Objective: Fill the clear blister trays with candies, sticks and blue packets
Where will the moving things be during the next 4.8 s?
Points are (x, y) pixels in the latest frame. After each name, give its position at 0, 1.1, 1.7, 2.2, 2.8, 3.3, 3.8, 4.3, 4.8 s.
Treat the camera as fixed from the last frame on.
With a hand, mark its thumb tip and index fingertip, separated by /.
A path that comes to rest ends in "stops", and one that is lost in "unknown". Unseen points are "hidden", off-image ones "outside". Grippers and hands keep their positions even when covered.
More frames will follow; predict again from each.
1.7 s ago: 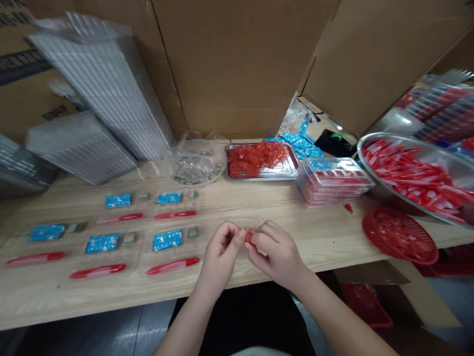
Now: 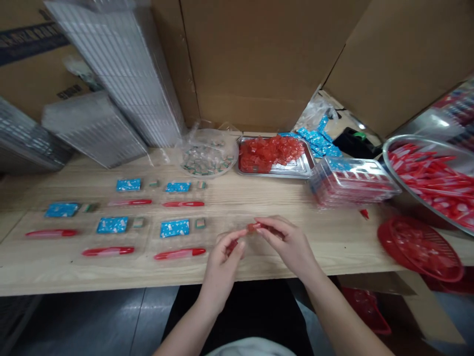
clear five-pocket blister tray: (241, 226) (241, 226) (241, 226) (249, 231) (227, 230) (241, 235) (208, 239) (181, 242) (185, 242)
red square candy: (252, 227) hidden hidden (238, 227) (212, 227) (230, 229) hidden hidden hidden
red square candy: hidden (237, 234) (231, 225) (229, 227) hidden hidden hidden hidden hidden
left hand: (245, 243)/(248, 235) (232, 243)/(231, 241) (240, 268)/(247, 256) (247, 255)/(249, 254) (203, 252)/(216, 247) (223, 252)/(235, 251) unknown
right hand: (258, 230)/(253, 223) (246, 240)/(234, 228) (233, 229)/(229, 230) (304, 245)/(281, 227) (263, 250)/(248, 243) (396, 233)/(391, 229) (388, 237)/(375, 226) (213, 244)/(210, 230) (205, 256)/(202, 232)

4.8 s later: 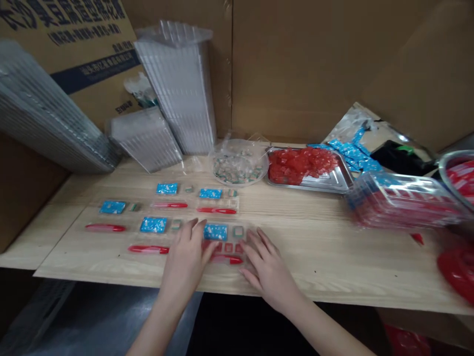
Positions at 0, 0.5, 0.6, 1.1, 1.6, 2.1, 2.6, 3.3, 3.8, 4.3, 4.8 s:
clear five-pocket blister tray: hidden hidden (248, 157) (283, 198) (292, 229) stops
red square candy: hidden hidden hidden hidden hidden (303, 192) (311, 244) (311, 231) (316, 227) (321, 224) (312, 229)
left hand: (214, 237)/(209, 218) (240, 232)/(233, 209) (240, 232)/(234, 210) (244, 231)/(236, 209) (280, 253)/(288, 239) (289, 217)/(286, 205) (315, 248)/(308, 248) (293, 262)/(301, 256) (291, 261)/(299, 256) stops
right hand: (242, 266)/(238, 240) (271, 167)/(269, 166) (258, 159)/(260, 156) (298, 187)/(294, 188) (295, 177)/(294, 174) (310, 189)/(306, 184) (324, 244)/(316, 240) (313, 233)/(304, 233) (317, 233)/(306, 222) (322, 227)/(315, 220) (319, 233)/(307, 227)

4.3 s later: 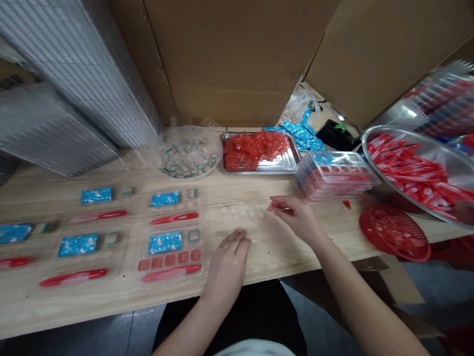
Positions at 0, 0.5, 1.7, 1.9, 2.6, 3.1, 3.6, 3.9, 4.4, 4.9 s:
red square candy: (270, 208) (262, 213) (260, 217) stops
red square candy: hidden hidden (254, 161) (261, 196) (250, 223) (264, 218) (259, 218) stops
red square candy: hidden hidden hidden hidden hidden hidden hidden (246, 163) (241, 215) (244, 216)
left hand: (244, 250)/(250, 243) (244, 249)/(250, 243) (245, 247)/(250, 243) (244, 248)/(250, 243) (253, 227)/(251, 217) (253, 246)/(247, 228) (245, 250)/(249, 247) stops
right hand: (271, 210)/(265, 204) (268, 217)/(258, 213) (257, 164)/(254, 163) (262, 192)/(258, 194) (259, 225)/(246, 208) (266, 222)/(261, 217) (254, 203)/(251, 201) (246, 165)/(245, 161) (243, 214)/(243, 219) (246, 218)/(241, 220)

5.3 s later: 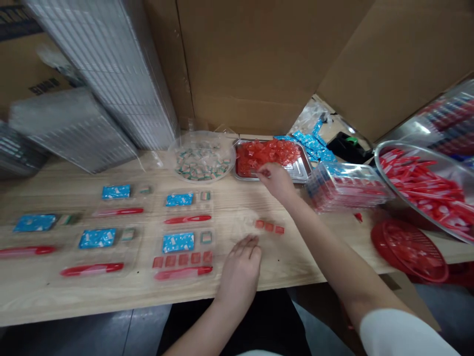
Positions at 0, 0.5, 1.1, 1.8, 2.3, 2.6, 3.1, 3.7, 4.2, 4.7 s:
red square candy: (260, 172) (254, 222) (256, 227) (251, 224) (251, 224) (251, 224) hidden hidden hidden hidden
red square candy: hidden hidden hidden hidden hidden (252, 168) (251, 235) (254, 244) (254, 239) (247, 225)
left hand: (257, 258)/(263, 255) (249, 228)/(250, 223) (256, 262)/(262, 255) (253, 260)/(260, 257) (254, 259)/(260, 255) (255, 259)/(260, 257) (255, 238)/(248, 224) (257, 254)/(243, 243) (250, 252)/(244, 238) (246, 263)/(251, 249)
right hand: (257, 180)/(256, 180) (260, 213)/(260, 217) (255, 226)/(253, 227) (256, 168)/(255, 167) (258, 167)/(257, 162) (252, 170)/(249, 166) (263, 241)/(251, 218) (264, 250)/(261, 229) (263, 246)/(255, 226) (251, 228)/(244, 228)

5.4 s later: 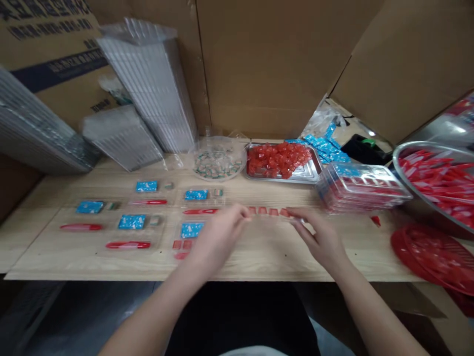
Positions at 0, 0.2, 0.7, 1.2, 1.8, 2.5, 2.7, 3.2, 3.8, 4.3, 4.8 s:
clear five-pocket blister tray: (263, 216) (213, 204) (202, 202) (171, 196) (182, 203) (187, 202) (188, 203) (196, 203) (202, 206) stops
clear five-pocket blister tray: hidden hidden hidden hidden hidden hidden hidden hidden hidden (166, 158) (257, 193)
red square candy: (284, 213) (235, 205) (223, 202) (187, 181) (199, 189) (204, 187) (205, 187) (213, 197) (219, 205) stops
red square candy: (273, 212) (224, 205) (212, 202) (178, 188) (190, 194) (195, 193) (196, 193) (204, 200) (210, 205) stops
red square candy: (263, 211) (213, 206) (203, 203) (169, 195) (180, 200) (186, 199) (187, 199) (195, 203) (201, 204) stops
red square candy: (253, 210) (202, 206) (192, 202) (161, 202) (171, 206) (177, 203) (178, 204) (186, 205) (193, 204) stops
red square candy: (207, 209) (191, 206) (183, 203) (153, 209) (163, 212) (169, 209) (170, 210) hidden hidden (185, 205) (185, 205)
left hand: (245, 220)/(246, 221) (199, 191)/(194, 181) (187, 184)/(182, 177) (150, 191)/(152, 182) (159, 194)/(162, 185) (165, 194)/(167, 186) (165, 194)/(167, 186) (174, 192)/(174, 184) (188, 201)/(186, 190) (170, 164)/(173, 162) (259, 197)/(265, 196)
right hand: (291, 223)/(286, 213) (237, 191)/(237, 190) (222, 184)/(222, 185) (223, 190)/(218, 191) (218, 192)/(218, 189) (225, 191)/(225, 193) (221, 195)/(223, 196) (224, 188)/(224, 191) (223, 202)/(226, 194) (261, 198)/(257, 196) (278, 169)/(276, 167)

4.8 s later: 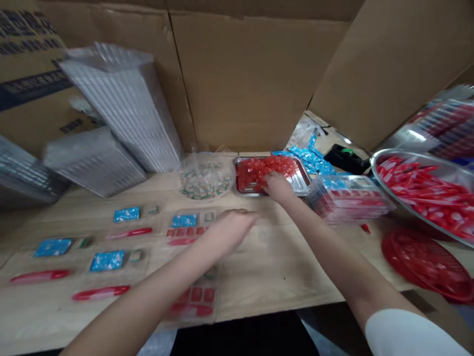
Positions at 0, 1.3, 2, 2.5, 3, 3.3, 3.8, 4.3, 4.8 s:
clear five-pocket blister tray: (248, 216) (257, 253) stops
red square candy: hidden (277, 188) (265, 243) (268, 246) stops
red square candy: hidden hidden hidden (281, 187) (258, 246) stops
red square candy: hidden hidden hidden hidden hidden hidden (267, 195) (250, 245) (250, 245)
left hand: (250, 221)/(257, 220) (264, 290)/(268, 277) (262, 289)/(265, 277) (262, 290)/(266, 277) (262, 289)/(266, 276) (263, 289)/(266, 277) (265, 289)/(265, 276) (259, 289)/(265, 277) (263, 290)/(266, 277)
right hand: (267, 185)/(265, 182) (276, 190)/(274, 187) (270, 243)/(273, 250) (280, 193)/(276, 190) (259, 243)/(258, 244) (265, 224)/(264, 226) (262, 199)/(260, 196) (248, 248)/(249, 247) (262, 204)/(257, 205)

